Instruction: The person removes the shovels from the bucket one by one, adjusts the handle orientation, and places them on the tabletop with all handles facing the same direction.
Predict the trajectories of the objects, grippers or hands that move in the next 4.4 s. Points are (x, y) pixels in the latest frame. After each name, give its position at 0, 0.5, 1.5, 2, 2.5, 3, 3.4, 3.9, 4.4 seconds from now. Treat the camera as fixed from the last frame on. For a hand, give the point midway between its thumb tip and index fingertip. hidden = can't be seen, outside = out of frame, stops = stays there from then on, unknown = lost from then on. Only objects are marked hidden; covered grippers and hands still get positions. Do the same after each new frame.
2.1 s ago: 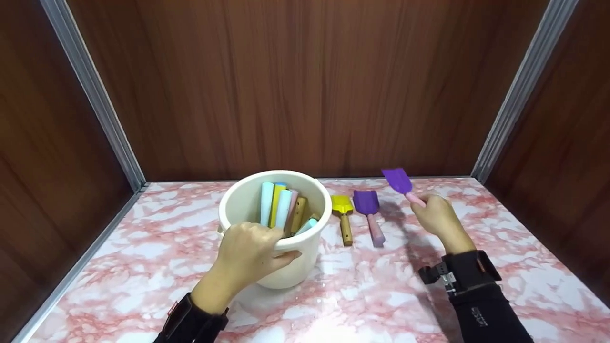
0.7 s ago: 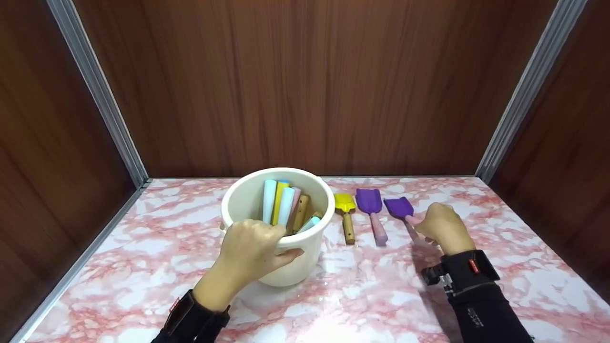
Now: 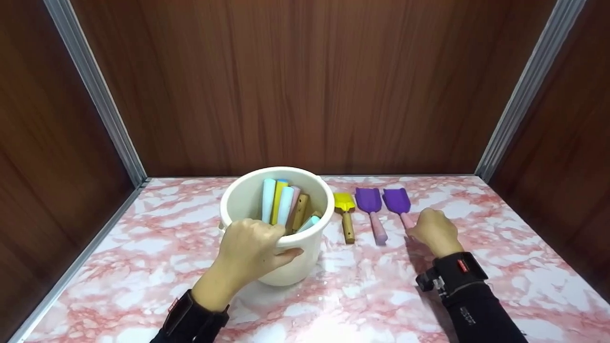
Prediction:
right hand: (417, 229) (417, 232) (417, 235) (417, 234) (417, 233) (421, 218) (413, 197) (338, 188) (309, 220)

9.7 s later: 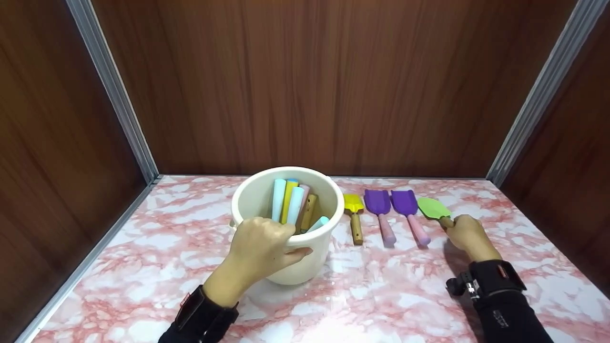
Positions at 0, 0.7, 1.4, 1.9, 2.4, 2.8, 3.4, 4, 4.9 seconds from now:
right hand: (453, 223) (457, 229) (449, 223) (449, 224) (449, 225) (464, 202) (417, 181) (334, 187) (310, 230)

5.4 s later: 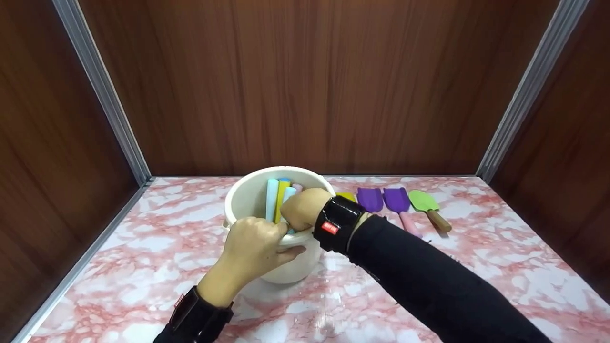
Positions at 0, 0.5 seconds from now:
right hand: (306, 221) (324, 197)

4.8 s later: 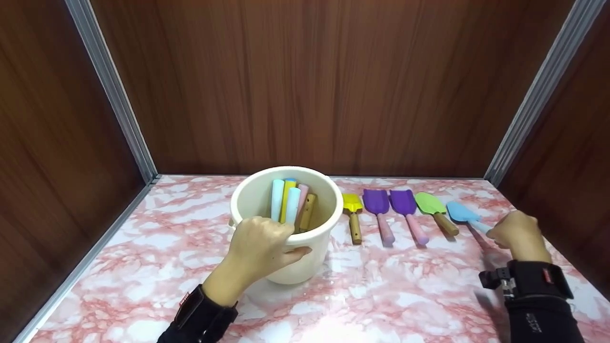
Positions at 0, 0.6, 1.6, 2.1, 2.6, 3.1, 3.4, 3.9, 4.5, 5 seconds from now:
right hand: (501, 234) (489, 237) (486, 234) (485, 233) (485, 232) (485, 233) (489, 231) (491, 202) (441, 182) (345, 188)

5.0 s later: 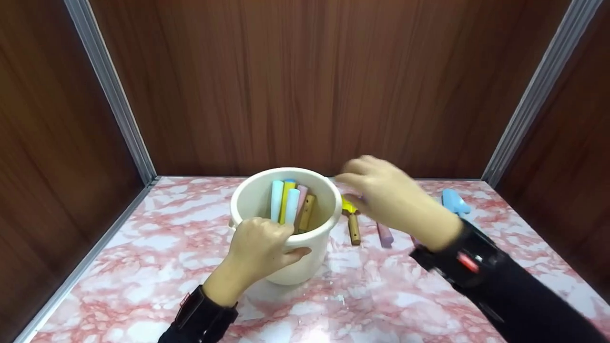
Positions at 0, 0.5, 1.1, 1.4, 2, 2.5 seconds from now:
light blue shovel: (292, 208) (292, 208) (293, 221) (294, 221) (290, 220) hidden
right hand: (344, 189) (304, 203) (300, 210) stops

